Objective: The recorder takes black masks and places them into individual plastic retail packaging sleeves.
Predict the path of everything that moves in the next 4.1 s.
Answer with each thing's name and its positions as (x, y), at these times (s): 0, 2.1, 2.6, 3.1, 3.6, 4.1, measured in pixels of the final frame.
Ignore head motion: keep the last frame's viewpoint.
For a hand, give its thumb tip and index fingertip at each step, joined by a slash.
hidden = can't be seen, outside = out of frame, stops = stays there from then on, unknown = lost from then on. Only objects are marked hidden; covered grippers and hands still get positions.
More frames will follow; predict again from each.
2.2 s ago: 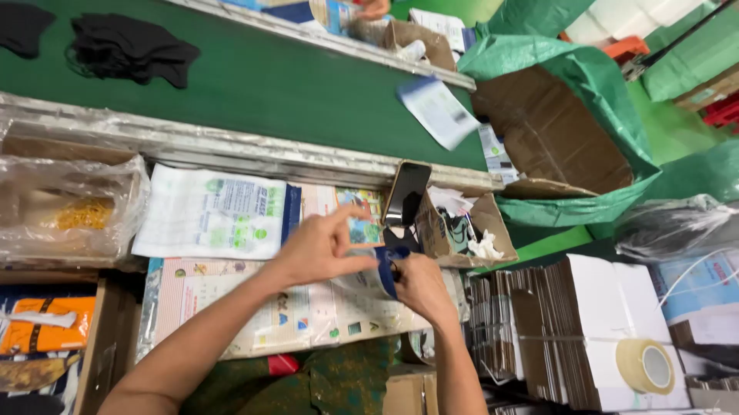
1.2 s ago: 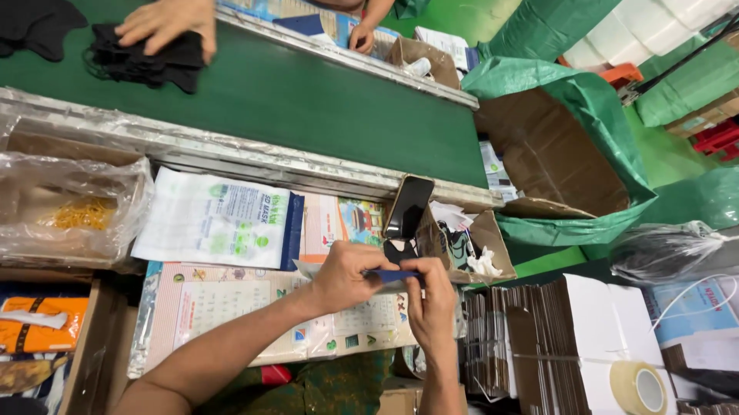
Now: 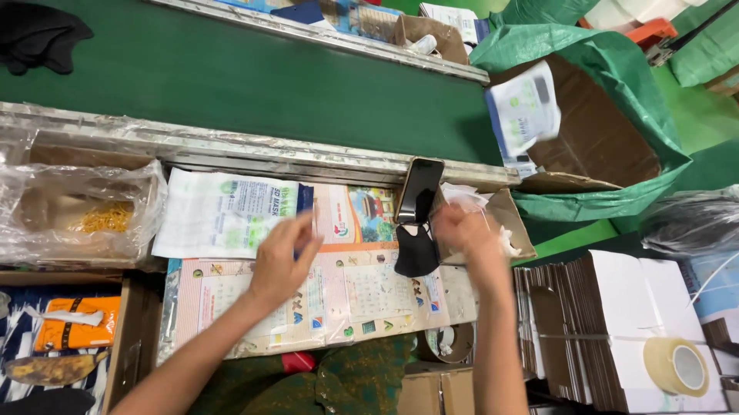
bunch of black masks: hidden (229, 44) (229, 44) (229, 44) (207, 55) (323, 245)
left hand: (318, 242)/(311, 215) (281, 294)/(275, 295) (283, 291)/(276, 292) (215, 102)/(189, 51) (189, 76)/(191, 68) (309, 251)/(317, 231)

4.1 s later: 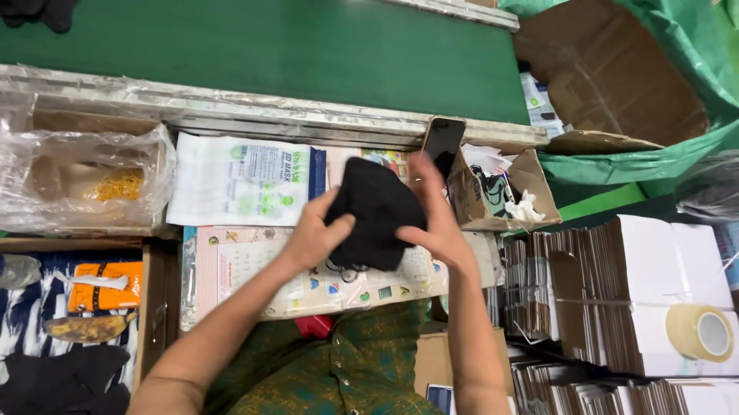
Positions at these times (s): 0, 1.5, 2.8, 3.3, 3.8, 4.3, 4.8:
white and blue plastic mask sleeve: (246, 182) (246, 182) (287, 202) (307, 179) (341, 178) (391, 226) (378, 247)
bunch of black masks: (374, 214) (387, 261) (405, 227) (412, 220) (419, 218) (416, 239) hidden
left hand: (347, 214)/(354, 193) (368, 272)/(363, 224) (345, 213)/(341, 203) (350, 184)/(349, 178) (365, 195)/(369, 179) (400, 243)/(405, 207) (396, 253)/(402, 228)
right hand: (398, 233)/(418, 165) (381, 258)/(384, 234) (387, 243)/(395, 227) (389, 220)/(402, 207) (397, 215)/(412, 202) (408, 246)/(412, 232) (405, 254)/(401, 245)

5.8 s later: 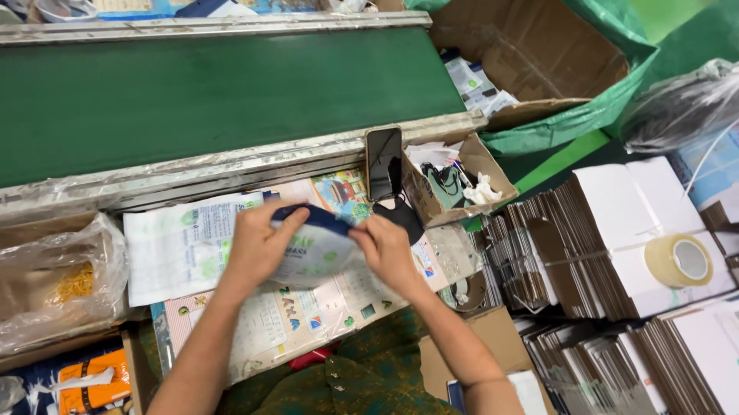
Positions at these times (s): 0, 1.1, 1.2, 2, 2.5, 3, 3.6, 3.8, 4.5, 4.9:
bunch of black masks: hidden outside outside outside outside (34, 80) (304, 216) (382, 203) (337, 258) (333, 269)
left hand: (303, 213)/(299, 201) (163, 108)/(157, 84) (162, 113)/(145, 85) (181, 120)/(162, 103) (175, 115)/(155, 85) (70, 110)/(51, 79) (271, 217)/(272, 182) (255, 232)/(263, 214) (339, 285)/(314, 235) (335, 288)/(312, 235)
right hand: (361, 228)/(363, 228) (333, 241)/(329, 240) (334, 241)/(330, 240) (334, 241)/(331, 240) (337, 242)/(334, 240) (340, 237)/(337, 236) (362, 217)/(361, 193) (391, 211)/(400, 197) (336, 283)/(341, 244) (330, 288)/(333, 249)

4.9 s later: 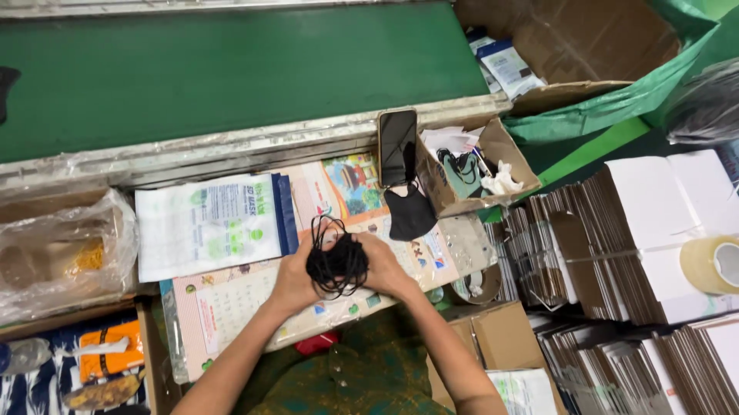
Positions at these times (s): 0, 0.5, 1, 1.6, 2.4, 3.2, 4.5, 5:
white and blue plastic mask sleeve: (215, 226) (215, 226) (261, 223) (277, 212) (327, 247) (336, 237) hidden hidden
bunch of black masks: (337, 261) (336, 268) (343, 219) (290, 237) hidden hidden hidden hidden
left hand: (343, 273)/(323, 219) (346, 274)/(356, 240) (319, 216)/(314, 212) (347, 208)/(331, 164) (362, 227)/(360, 205) (345, 196)/(347, 193) (382, 241)/(382, 239) (380, 239)/(383, 236)
right hand: (340, 273)/(344, 233) (350, 276)/(352, 242) (362, 231)/(369, 217) (365, 221)/(367, 199) (374, 231)/(368, 223) (381, 218)/(384, 217) unknown

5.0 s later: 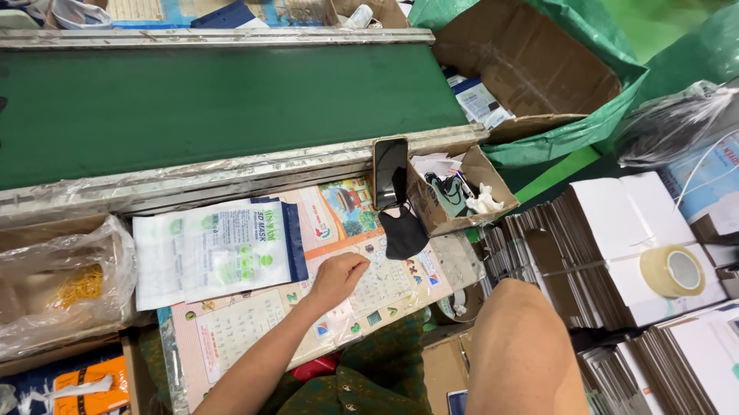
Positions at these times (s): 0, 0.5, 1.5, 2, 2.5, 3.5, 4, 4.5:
bunch of black masks: hidden hidden outside outside outside (67, 110) (307, 213) (378, 222)
left hand: (364, 267)/(366, 264) (364, 267)/(365, 265) (277, 232)/(266, 207) (253, 175)/(251, 165) (210, 136)/(201, 113) (106, 136)/(71, 99) (313, 227)/(308, 204) (306, 263)/(301, 236)

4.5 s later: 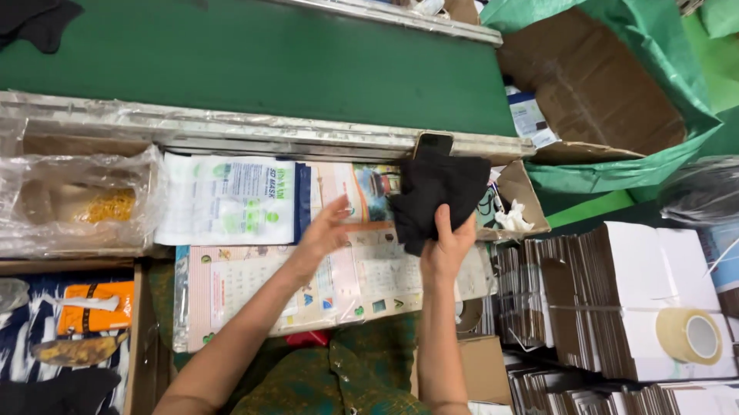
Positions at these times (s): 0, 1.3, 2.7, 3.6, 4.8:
white and blue plastic mask sleeve: (233, 202) (233, 202) (327, 203) (361, 257) (524, 77)
bunch of black masks: (439, 198) (372, 263) (381, 228) hidden hidden
left hand: (341, 225)/(339, 198) (370, 281)/(368, 218) (354, 210)/(360, 168) (388, 249)/(393, 228) (340, 188)/(332, 151)
right hand: (430, 207)/(445, 189) (351, 279)/(378, 220) (378, 230)/(390, 204) (396, 254)/(393, 243) (543, 158)/(522, 154)

